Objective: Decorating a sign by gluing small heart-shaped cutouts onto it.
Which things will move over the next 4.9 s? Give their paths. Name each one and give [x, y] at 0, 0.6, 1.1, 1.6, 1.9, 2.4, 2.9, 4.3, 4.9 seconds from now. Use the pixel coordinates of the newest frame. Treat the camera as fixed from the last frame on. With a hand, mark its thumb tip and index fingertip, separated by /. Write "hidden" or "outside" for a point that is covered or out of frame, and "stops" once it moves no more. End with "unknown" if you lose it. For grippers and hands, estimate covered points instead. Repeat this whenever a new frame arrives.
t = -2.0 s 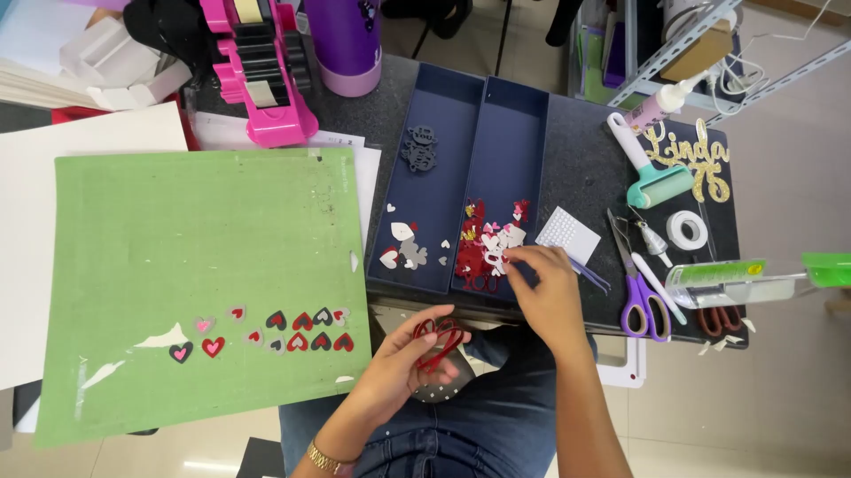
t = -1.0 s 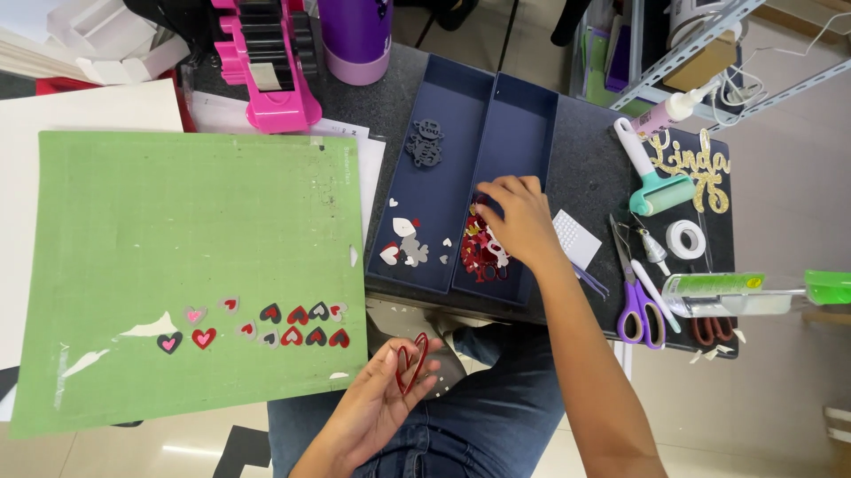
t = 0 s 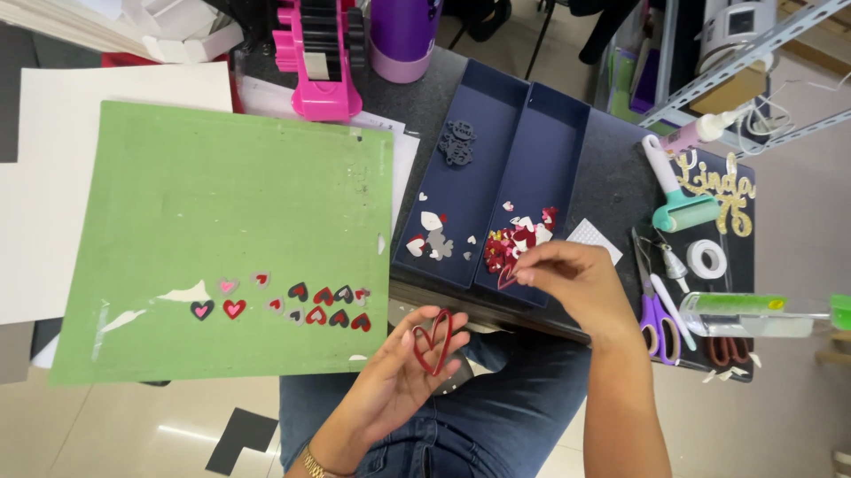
large red heart outline: [431, 343] [437, 226] [503, 101] stops
small red heart outline: [508, 275] [556, 264] [568, 265] [568, 264] [561, 322] [479, 351] [440, 336] [440, 328] [438, 323]
white "I love you" cutout: [527, 238] [527, 238] [527, 238] [527, 238] [527, 238] [527, 238] [530, 247] [533, 200] [526, 218]
left hand: [413, 333]/[438, 314] [410, 202]/[446, 207] [500, 97]/[508, 94] [526, 103]/[525, 71] [558, 329]/[568, 326] [476, 363]/[494, 341] [434, 351]/[450, 328] [439, 343]/[448, 321] [434, 334]/[442, 314]
right hand: [518, 275]/[518, 266] [569, 268]/[573, 265] [579, 272]/[575, 270] [577, 269]/[577, 268] [565, 320]/[572, 318] [539, 230]/[536, 216] [532, 226]/[528, 228] [549, 202]/[546, 201] [516, 279]/[529, 275]

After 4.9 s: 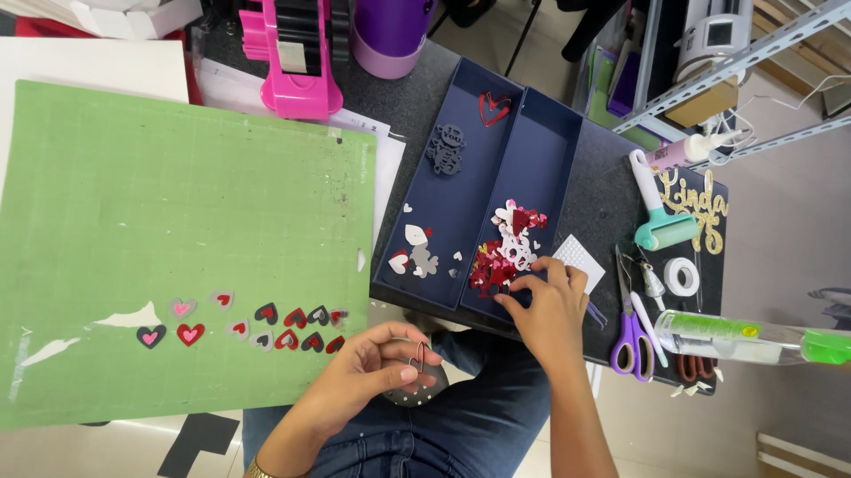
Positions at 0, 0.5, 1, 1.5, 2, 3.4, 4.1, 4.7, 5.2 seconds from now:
small red heart outline: [419, 356] [406, 361] [405, 364] [399, 370] [400, 371] [467, 361] [420, 369] [434, 371] [433, 370]
red "I love you" cutout with white back: [496, 279] [495, 278] [496, 278] [503, 279] [507, 288] [486, 333] [437, 350] [449, 349] [447, 347]
white "I love you" cutout: [516, 246] [516, 246] [516, 246] [516, 246] [516, 246] [516, 246] [523, 240] [546, 250] [527, 271]
left hand: [415, 370]/[424, 345] [405, 374]/[411, 348] [402, 377]/[409, 350] [402, 381]/[409, 356] [402, 380]/[409, 355] [480, 383]/[484, 350] [432, 380]/[436, 357] [442, 381]/[447, 355] [440, 379]/[446, 353]
right hand: [499, 298]/[511, 294] [493, 292]/[508, 278] [494, 295]/[516, 279] [498, 294]/[508, 271] [524, 304]/[522, 291] [496, 342]/[494, 339] [546, 252]/[540, 236] [552, 262]/[562, 263] [548, 276]/[541, 273]

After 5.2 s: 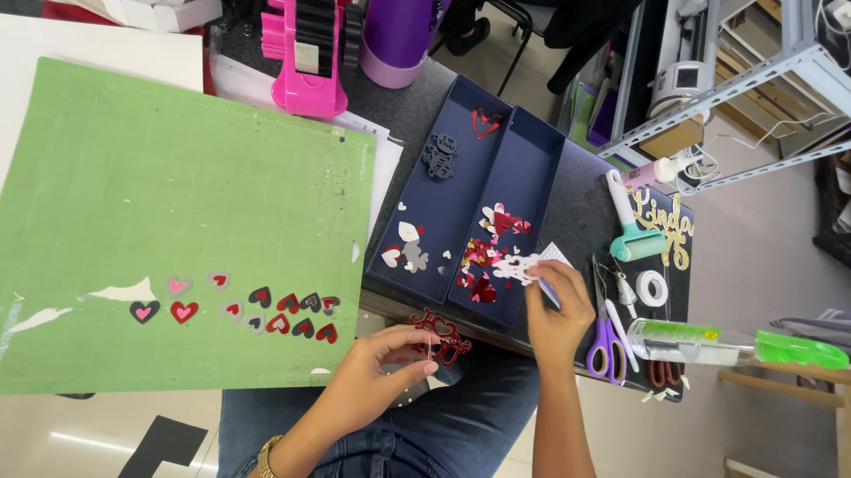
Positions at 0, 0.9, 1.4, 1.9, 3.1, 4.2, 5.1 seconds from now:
small red heart outline: [429, 351] [460, 337] [477, 334] [483, 203] [463, 225] stops
red "I love you" cutout with white back: [440, 337] [474, 318] [495, 323] [540, 354] [546, 366] [569, 308] [577, 312]
white "I love you" cutout: [517, 268] [528, 317] [522, 342] [563, 376] [558, 386] [657, 452] [635, 451]
left hand: [434, 364]/[440, 342] [468, 351]/[474, 327] [485, 349]/[494, 325] [485, 214]/[491, 197] [563, 369]/[567, 354] [562, 315]/[573, 303] [612, 436]/[595, 443]
right hand: [536, 275]/[530, 270] [537, 317]/[520, 299] [531, 349]/[528, 337] [572, 383]/[565, 364] [567, 390]/[554, 370] [647, 442]/[655, 467] outside/[683, 456]

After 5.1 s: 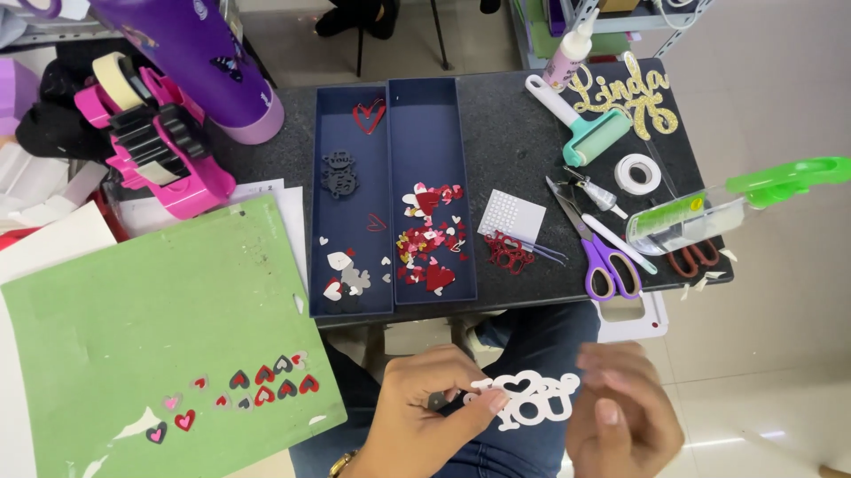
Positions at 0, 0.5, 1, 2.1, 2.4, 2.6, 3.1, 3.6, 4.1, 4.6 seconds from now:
red "I love you" cutout with white back: [509, 252] [509, 252] [509, 252] [509, 252] [509, 252] [509, 252] [507, 254] [512, 344] [428, 436] [424, 438]
white "I love you" cutout: [527, 398] [463, 409] [449, 414] [467, 373] [464, 381] [455, 393] [419, 402] [433, 402] [441, 435] [433, 438]
left hand: [504, 390]/[492, 403] [496, 433]/[468, 344] [484, 411]/[457, 350] [474, 413]/[438, 318] [448, 406]/[470, 352] [432, 409]/[462, 366] [388, 414]/[421, 374] [408, 420]/[440, 373] [427, 463]/[453, 403] [421, 462]/[448, 405]
right hand: [605, 403]/[605, 376] [516, 398]/[516, 394] [502, 407]/[502, 414] [509, 363]/[512, 384] [504, 369]/[511, 389] [513, 370]/[507, 366] [511, 271]/[527, 251] [532, 365]/[543, 342] [463, 428]/[463, 415] [457, 434]/[461, 416]

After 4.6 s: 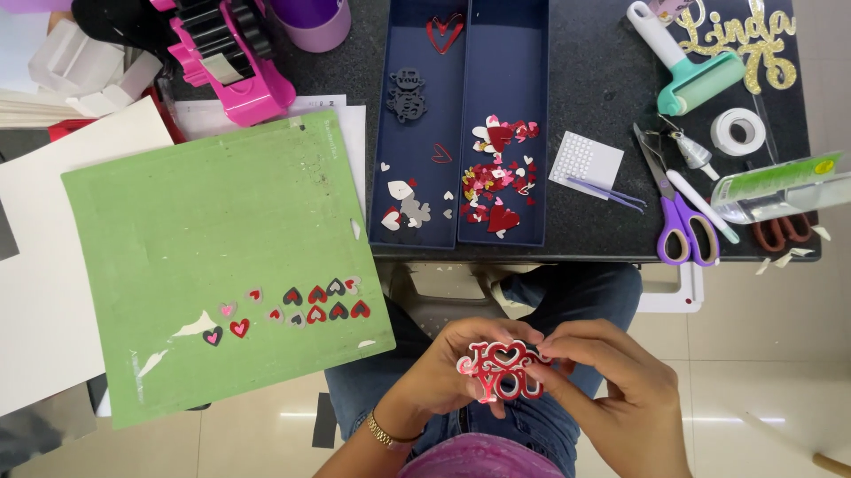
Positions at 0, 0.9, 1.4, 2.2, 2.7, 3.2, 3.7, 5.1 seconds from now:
red "I love you" cutout with white back: [503, 369] [518, 329] [581, 296] [634, 272] [607, 304] [576, 319] [567, 309] hidden
white "I love you" cutout: [501, 372] [516, 333] [568, 302] [616, 279] [592, 304] [572, 316] [571, 309] [593, 229]
glue bottle with pink label: [669, 5] [669, 5] [669, 5] [669, 5] [669, 5] [669, 5] [669, 5] [718, 3]
navy tray with grey cutouts: [420, 119] [420, 119] [420, 119] [439, 94] [428, 97] stops
navy tray with colourful hearts: [505, 118] [505, 118] [505, 118] [530, 84] [517, 91] stops
left hand: [486, 393]/[513, 344] [500, 326]/[527, 313] [522, 293]/[519, 255] [503, 206]/[506, 190] [607, 316]/[608, 278] [583, 349]/[582, 291] [570, 337]/[576, 279] [434, 233]/[459, 252]
right hand: [531, 370]/[540, 353] [546, 335]/[554, 316] [599, 308]/[609, 299] [653, 281]/[663, 274] [593, 322]/[609, 297] [581, 344]/[584, 306] [580, 319]/[573, 300] outside

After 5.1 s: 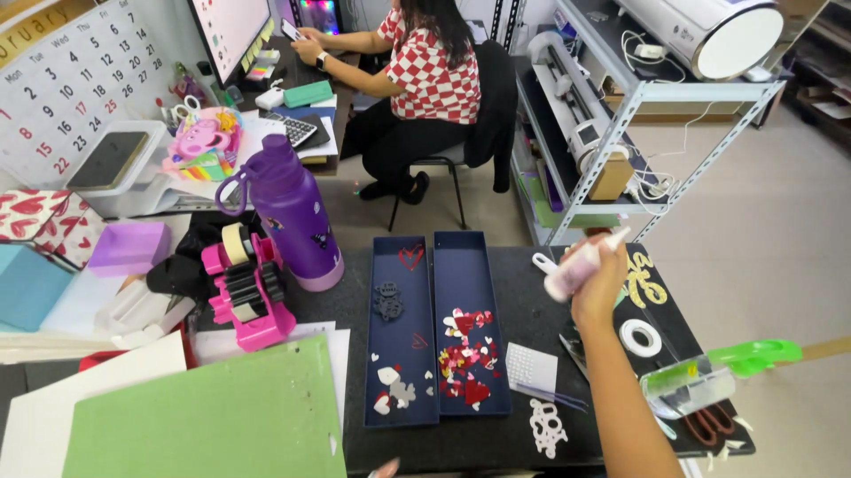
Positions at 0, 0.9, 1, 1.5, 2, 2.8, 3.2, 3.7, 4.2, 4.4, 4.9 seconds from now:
glue bottle with pink label: [580, 267] outside outside outside outside outside outside outside outside outside outside
small clear glue cap: [621, 235] outside outside outside outside outside outside outside [584, 432] [584, 431] [579, 438]
left hand: [416, 439]/[440, 459] outside outside outside outside outside outside outside outside outside outside
right hand: [598, 249]/[594, 245] outside outside outside outside outside outside outside [582, 429]/[588, 423] [584, 430]/[592, 426] outside

